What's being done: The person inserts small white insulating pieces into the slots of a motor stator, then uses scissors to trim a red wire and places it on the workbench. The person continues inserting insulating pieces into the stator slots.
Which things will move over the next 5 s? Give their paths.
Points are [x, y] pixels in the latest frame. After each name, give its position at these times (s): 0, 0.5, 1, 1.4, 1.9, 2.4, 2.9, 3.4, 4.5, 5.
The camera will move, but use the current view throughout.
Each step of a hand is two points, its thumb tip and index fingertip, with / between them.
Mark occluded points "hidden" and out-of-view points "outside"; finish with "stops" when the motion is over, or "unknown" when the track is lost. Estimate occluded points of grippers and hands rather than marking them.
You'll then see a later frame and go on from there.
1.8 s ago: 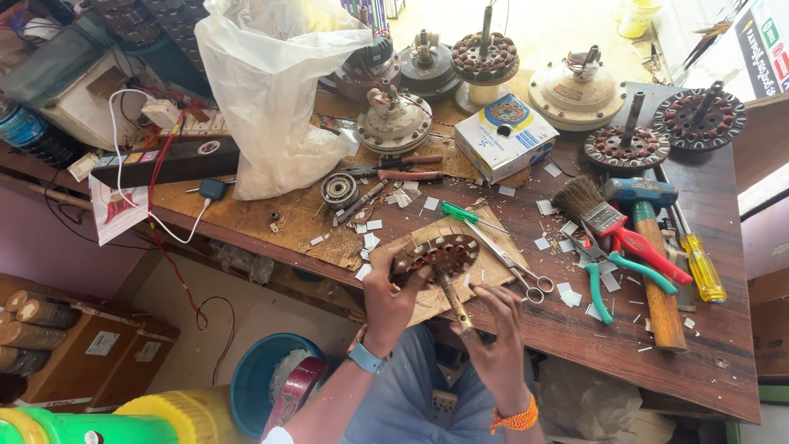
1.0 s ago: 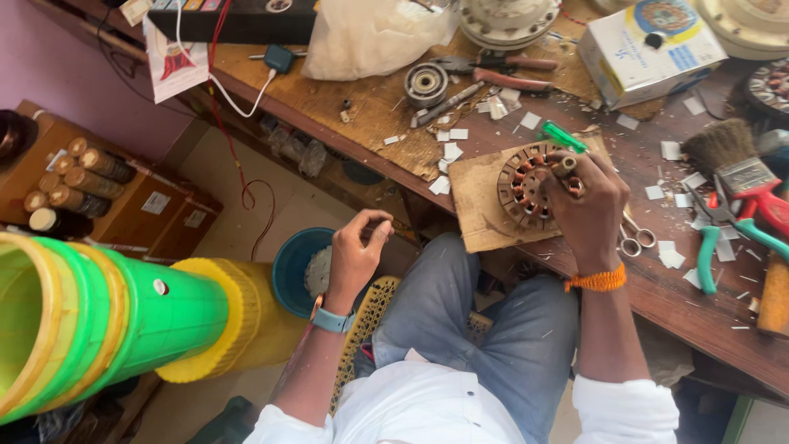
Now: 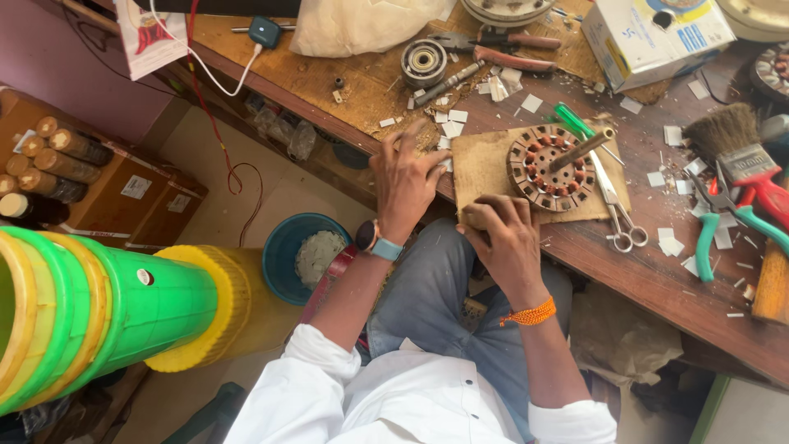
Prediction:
round motor stator with copper coils and shaft: [551, 168] [551, 168] [551, 168] [551, 168] [551, 168] [551, 168] [551, 168] [551, 168] [569, 173] [565, 174]
square brown cardboard mat: [533, 176] [555, 177] [549, 176] stops
small white insulating piece: hidden hidden hidden hidden [667, 248] [668, 254] [578, 289] [547, 309] [573, 344] [584, 343]
left hand: [444, 174]/[446, 157] [455, 130]/[462, 107] [520, 101]/[539, 85] [506, 128]/[522, 93] [539, 166]/[556, 149] [529, 243]/[541, 232] [578, 298]/[584, 284] [555, 290]/[553, 293] [620, 134]/[640, 130] [582, 160]/[625, 135]
right hand: [462, 228]/[469, 212] [501, 218]/[516, 197] [500, 216]/[515, 195] [494, 221]/[508, 199] [665, 258]/[689, 240] [672, 257]/[685, 251] [585, 292]/[592, 289] [557, 301]/[567, 296] [585, 349]/[575, 342] [595, 348]/[588, 339]

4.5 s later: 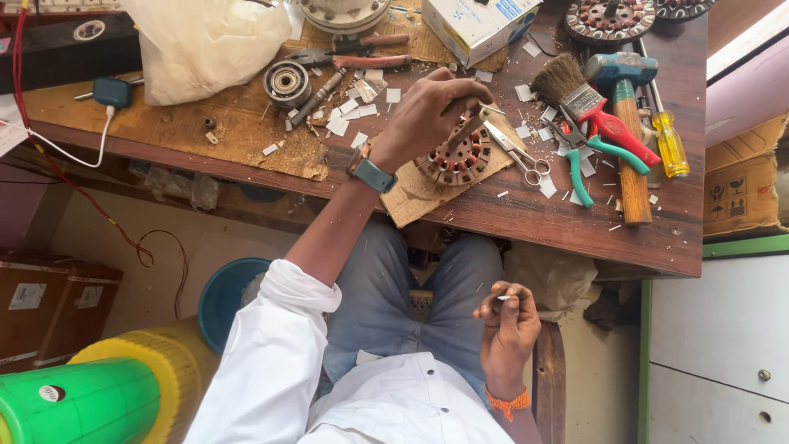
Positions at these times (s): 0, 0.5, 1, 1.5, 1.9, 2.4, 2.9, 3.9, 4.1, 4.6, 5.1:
round motor stator with copper coils and shaft: [454, 148] [445, 150] [448, 154] [450, 156] [450, 149] [452, 150] [451, 149] [450, 149] [454, 156] [460, 158] [469, 158]
small white insulating piece: [504, 297] [514, 293] [514, 302] [486, 304] [472, 304] [466, 310] [465, 305] [468, 305] [481, 288] [486, 183] [482, 184]
left hand: [479, 103]/[493, 95] [452, 133]/[478, 102] [479, 129]/[482, 116] [473, 152]/[476, 106] [443, 167]/[446, 136] [443, 156]/[436, 147] [439, 162]/[442, 156] [429, 164]/[428, 157] [428, 177]/[427, 168] [438, 185]/[434, 177] [448, 191]/[442, 177]
right hand: [514, 298]/[506, 295] [523, 294]/[516, 289] [524, 302]/[517, 298] [494, 303]/[490, 299] [478, 301]/[480, 291] [471, 307]/[471, 296] [470, 307]/[471, 294] [476, 303]/[480, 282] [490, 289]/[488, 278] [494, 186]/[526, 145] [490, 188]/[511, 127]

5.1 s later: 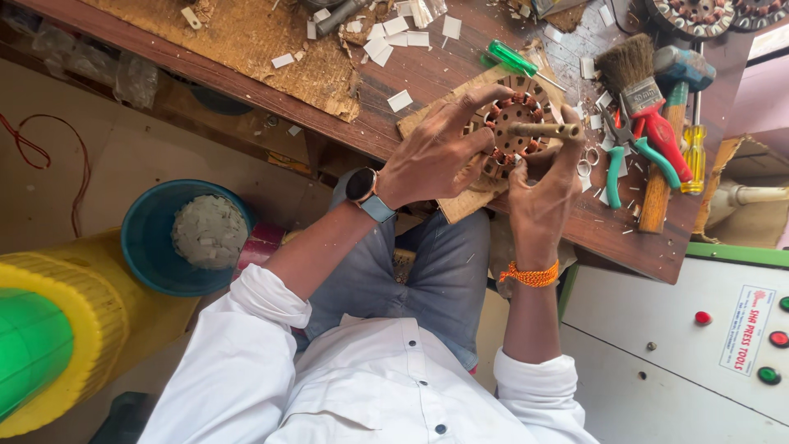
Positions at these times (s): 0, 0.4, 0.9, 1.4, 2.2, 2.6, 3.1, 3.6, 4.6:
left hand: [478, 159]/[479, 143] [480, 166]/[484, 151] [490, 164]/[495, 152] [487, 165]/[487, 155] [488, 164]/[486, 152] [485, 152]/[484, 145] [481, 148]/[484, 140] [460, 111]/[465, 105] [501, 185]/[516, 179]
right hand: [520, 165]/[575, 108] [525, 173]/[589, 106] [534, 167]/[556, 138] [526, 166]/[529, 159] [524, 162]/[530, 135] [518, 155]/[528, 130] [518, 139]/[530, 132] [579, 164]/[575, 159] [532, 200]/[523, 199]

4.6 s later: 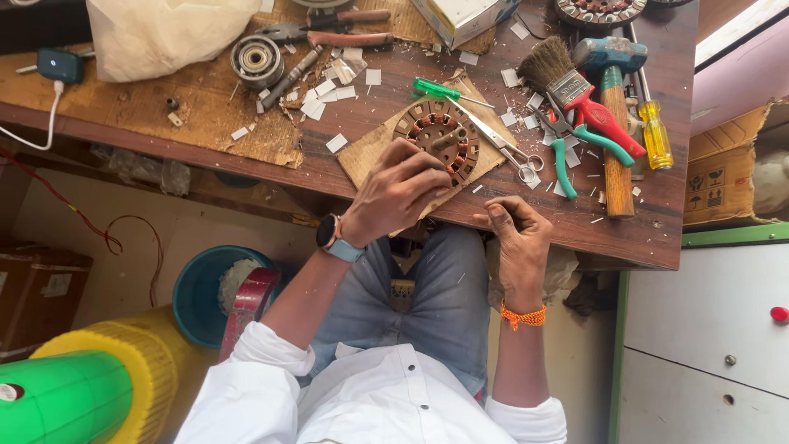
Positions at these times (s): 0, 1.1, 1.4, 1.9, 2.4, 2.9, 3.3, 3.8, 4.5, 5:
left hand: [449, 196]/[456, 186] [477, 226]/[489, 214] [455, 208]/[466, 198] [465, 195]/[460, 145] [447, 193]/[456, 142] [457, 185]/[447, 146] [466, 185]/[461, 145] stops
right hand: [491, 205]/[486, 206] [503, 224]/[492, 221] [481, 227]/[485, 219] [474, 251]/[466, 247] [487, 195]/[489, 205] [475, 186]/[475, 169] [480, 173]/[475, 160] [481, 174]/[480, 167] stops

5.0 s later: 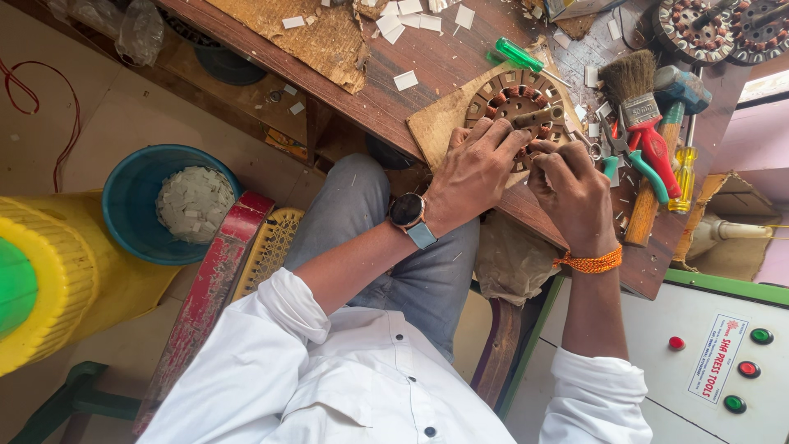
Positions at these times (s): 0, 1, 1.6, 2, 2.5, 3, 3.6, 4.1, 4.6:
left hand: [518, 170]/[531, 128] [507, 164]/[525, 136] [508, 162]/[520, 143] [513, 161]/[517, 148] [501, 163]/[512, 151] [503, 162]/[513, 149] [507, 162]/[511, 147] [503, 162]/[517, 143] [510, 153]/[510, 141]
right hand: [533, 165]/[537, 158] [532, 160]/[537, 160] [525, 162]/[531, 151] [537, 162]/[544, 144] [551, 181]/[553, 177] [562, 189]/[552, 181] [537, 184]/[536, 179] [573, 207]/[558, 203] [619, 206]/[608, 204]

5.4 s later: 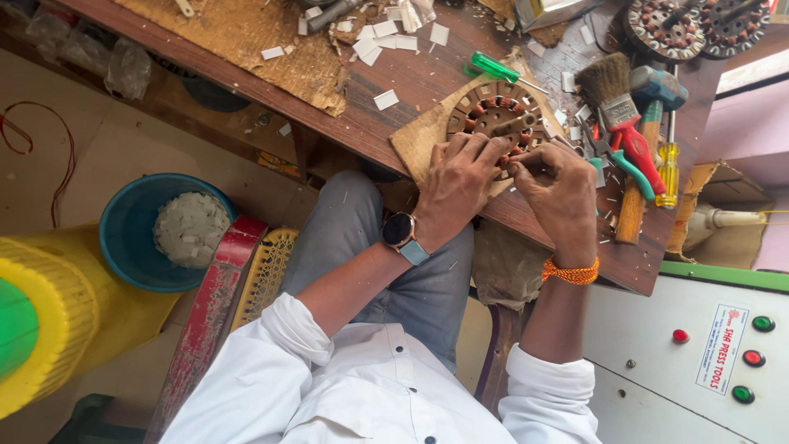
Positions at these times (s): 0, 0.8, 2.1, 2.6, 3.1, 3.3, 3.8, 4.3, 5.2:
left hand: [495, 169]/[507, 138] [505, 167]/[510, 145] [505, 169]/[503, 157] stops
right hand: [517, 167]/[520, 159] [511, 160]/[514, 150] [528, 189]/[539, 173] [510, 238]/[507, 216] [492, 237]/[491, 208] [547, 169]/[557, 136] [534, 192]/[559, 173] [533, 203]/[545, 190] [508, 229]/[516, 218]

